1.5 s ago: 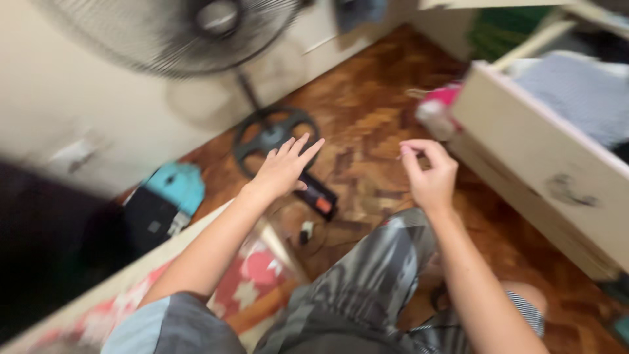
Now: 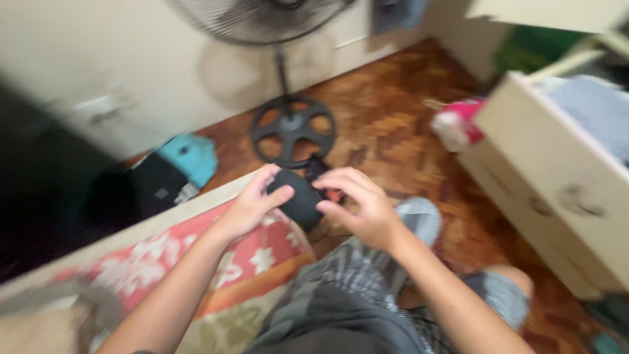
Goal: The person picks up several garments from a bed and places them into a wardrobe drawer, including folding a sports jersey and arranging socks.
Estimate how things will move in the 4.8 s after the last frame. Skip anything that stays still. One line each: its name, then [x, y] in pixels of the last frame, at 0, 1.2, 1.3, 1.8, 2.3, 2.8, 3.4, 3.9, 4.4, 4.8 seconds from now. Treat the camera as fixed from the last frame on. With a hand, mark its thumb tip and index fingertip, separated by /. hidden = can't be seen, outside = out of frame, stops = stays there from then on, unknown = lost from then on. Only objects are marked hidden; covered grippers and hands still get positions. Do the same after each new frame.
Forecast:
dark gray rolled socks: [297, 197] [612, 87] [612, 73] [601, 70] [628, 62] stops
folded white cloths: hidden hidden hidden hidden hidden hidden outside outside outside [29, 258]
left hand: [289, 187]/[291, 178] [605, 80]/[588, 73] [601, 67]/[582, 64] [600, 67]/[583, 60] [616, 83]/[627, 64] [460, 118]/[449, 108] [55, 310]/[26, 302] outside outside outside/[2, 261]
right hand: [322, 210]/[319, 187] outside outside outside outside [557, 107]/[535, 99] [312, 160]/[295, 162] [302, 180]/[291, 185] [298, 189]/[291, 192] [294, 204]/[280, 202]

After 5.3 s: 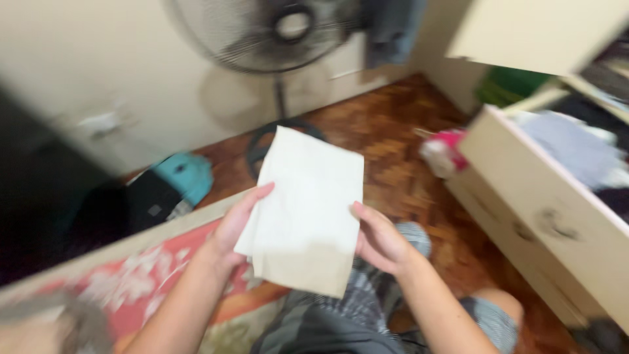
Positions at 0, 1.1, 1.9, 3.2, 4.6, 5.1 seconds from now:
folded white cloths: [305, 209] [221, 257] [221, 257] hidden hidden hidden
black rolled socks with white lettering: hidden hidden [187, 330] outside hidden hidden
left hand: [270, 188]/[299, 194] [191, 295]/[189, 288] [198, 336]/[196, 325] [596, 198]/[598, 192] unknown
right hand: [355, 203]/[327, 202] [358, 212]/[346, 205] [335, 217]/[324, 211] outside outside unknown

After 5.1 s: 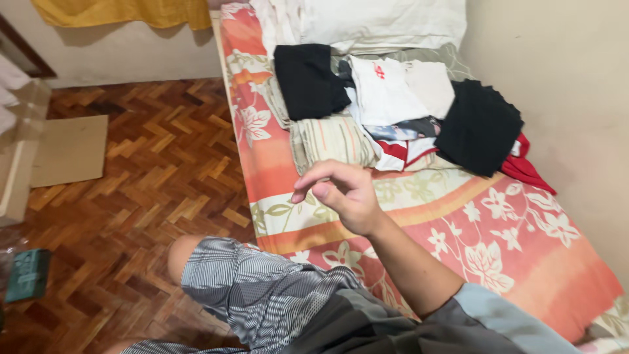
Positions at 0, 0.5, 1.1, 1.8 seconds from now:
right hand: [317, 190]/[303, 188] [51, 280]/[43, 281] outside outside

